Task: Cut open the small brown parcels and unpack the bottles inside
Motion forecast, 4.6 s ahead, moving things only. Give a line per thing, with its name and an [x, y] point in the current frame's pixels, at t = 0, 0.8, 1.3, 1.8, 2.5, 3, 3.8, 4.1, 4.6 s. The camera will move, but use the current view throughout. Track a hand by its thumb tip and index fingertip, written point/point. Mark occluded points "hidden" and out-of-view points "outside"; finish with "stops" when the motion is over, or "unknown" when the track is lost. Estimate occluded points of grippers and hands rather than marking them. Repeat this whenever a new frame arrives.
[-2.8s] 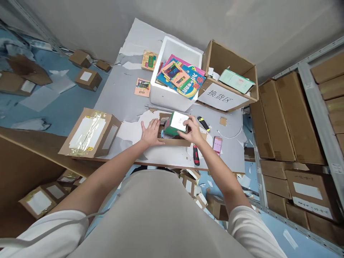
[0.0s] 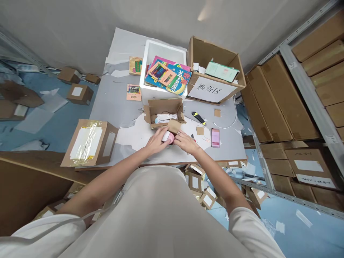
pink bottle: [171, 138] [182, 130] [194, 122] [182, 115] [189, 115] [188, 117] [184, 123] [183, 122] [185, 126]
left hand: [169, 140]/[169, 127] [171, 147]/[170, 131] [170, 148]/[168, 130] [186, 134]/[181, 116] [177, 138]/[171, 127] [172, 134]/[173, 128] [170, 139]/[165, 128] [167, 139]/[170, 131] [166, 137]/[171, 130]
right hand: [176, 141]/[172, 144] [168, 140]/[166, 138] [207, 130]/[203, 109] unknown

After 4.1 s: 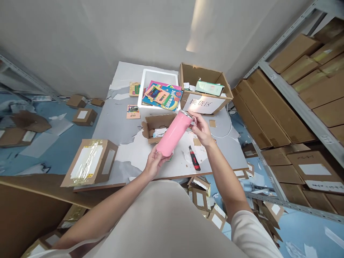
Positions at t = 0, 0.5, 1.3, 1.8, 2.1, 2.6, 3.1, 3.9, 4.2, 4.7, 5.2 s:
green and white product box: hidden hidden [166, 151] [166, 149] [164, 147] [168, 149] [166, 149] [198, 110] [212, 92] [194, 69] [186, 81]
pink bottle: [174, 134] [175, 137] [175, 140] [167, 150] hidden hidden hidden hidden hidden hidden hidden
left hand: [161, 151]/[164, 144] [159, 149]/[165, 143] [165, 154]/[164, 145] [168, 158]/[165, 145] [166, 155]/[161, 143] [167, 158]/[166, 153] [166, 157]/[163, 151] [149, 142]/[154, 138] stops
right hand: [192, 128]/[189, 113] [193, 126]/[191, 116] [185, 147]/[189, 134] [168, 160]/[166, 150] [165, 164]/[163, 151] [172, 145]/[175, 139] [167, 155]/[167, 152] unknown

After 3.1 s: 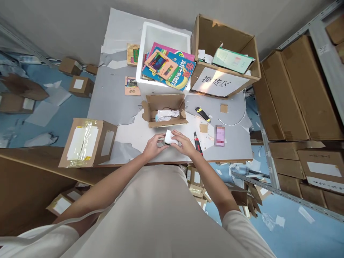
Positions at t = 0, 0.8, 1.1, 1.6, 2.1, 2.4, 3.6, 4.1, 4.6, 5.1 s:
open brown cardboard box: [165, 111] [165, 111] [164, 112] [163, 114] [163, 114] [165, 109] [171, 154] [218, 192] [216, 185] hidden
green and white product box: [169, 138] [216, 94] [244, 68] [217, 27] [202, 48] [203, 44] stops
left hand: [169, 146]/[166, 139] [151, 127]/[157, 122] [151, 128]/[157, 123] [148, 128]/[155, 122] [149, 127]/[156, 121] [150, 125]/[150, 120] [160, 162]/[157, 154] [214, 182]/[213, 171] [211, 170]/[207, 160] [129, 152]/[114, 146]

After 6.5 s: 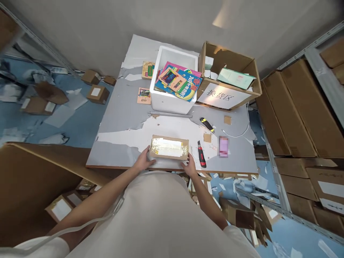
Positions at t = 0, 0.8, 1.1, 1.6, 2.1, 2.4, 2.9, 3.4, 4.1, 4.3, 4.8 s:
brown parcel with yellowish tape: [169, 151] [171, 144] [171, 144] [171, 142] [171, 150] [171, 148] [171, 148] [171, 151] [170, 148] stops
left hand: [155, 160]/[151, 145] [155, 144]/[156, 141] [152, 152]/[153, 145] [157, 153]/[155, 147] [155, 147]/[154, 149] [151, 148]/[153, 148] [156, 157]/[155, 150] [157, 147]/[154, 154] [151, 157]/[153, 149] [156, 162]/[156, 152] [155, 148]/[156, 148]
right hand: [182, 163]/[187, 152] [187, 145]/[184, 146] [189, 152]/[188, 148] [185, 156]/[185, 148] [188, 148]/[186, 155] [192, 151]/[187, 151] [184, 160]/[184, 152] [188, 149]/[186, 154] [188, 159]/[188, 148] [183, 163]/[185, 148] [188, 152]/[186, 150]

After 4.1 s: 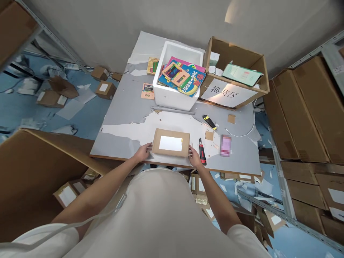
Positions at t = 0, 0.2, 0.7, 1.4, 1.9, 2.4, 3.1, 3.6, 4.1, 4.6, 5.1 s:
brown parcel with yellowish tape: [171, 143] [171, 143] [173, 143] [173, 139] [173, 140] [172, 137] [172, 136] [172, 138] [173, 139] [174, 139] [176, 139]
red and black utility knife: [202, 152] [202, 152] [202, 152] [202, 149] [206, 139] [168, 138] [164, 136] [169, 138] [197, 144] [203, 146] [202, 147]
left hand: [151, 151]/[154, 143] [156, 156]/[156, 147] [156, 142]/[156, 142] [160, 140]/[157, 138] [162, 150]/[164, 142] [161, 149]/[167, 145] [159, 147]/[167, 144] [160, 147]/[167, 144] [159, 147]/[167, 144] [173, 150]/[172, 135] [175, 149]/[172, 128]
right hand: [188, 155]/[188, 144] [183, 159]/[185, 144] [188, 148]/[186, 146] [198, 157]/[204, 150] [203, 146]/[206, 136] [180, 143]/[167, 137] [174, 140]/[162, 134] [176, 141]/[165, 136] [210, 148]/[195, 142] [205, 152]/[204, 143] [202, 152]/[202, 144]

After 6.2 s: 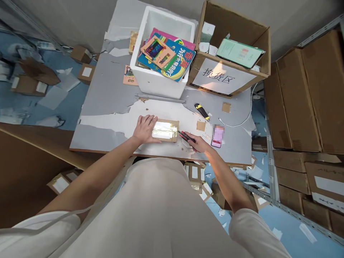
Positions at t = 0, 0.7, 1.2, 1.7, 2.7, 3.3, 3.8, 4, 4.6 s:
brown parcel with yellowish tape: [161, 130] [160, 130] [161, 126] [155, 126] [154, 123] stops
red and black utility knife: [187, 138] [188, 147] [198, 151] [171, 127] [183, 130] [181, 135] [183, 133] [180, 130] [179, 139]
left hand: [161, 139]/[158, 118] [162, 140]/[157, 117] [163, 138]/[155, 114] [142, 134]/[145, 126] [139, 125]/[136, 121] [153, 135]/[153, 111] stops
right hand: [189, 144]/[187, 134] [187, 152]/[186, 142] [192, 156]/[193, 152] [168, 132]/[168, 131] [180, 131]/[181, 130] [180, 139]/[185, 130] [181, 138]/[183, 127] [182, 138]/[181, 127] [178, 146]/[181, 134]

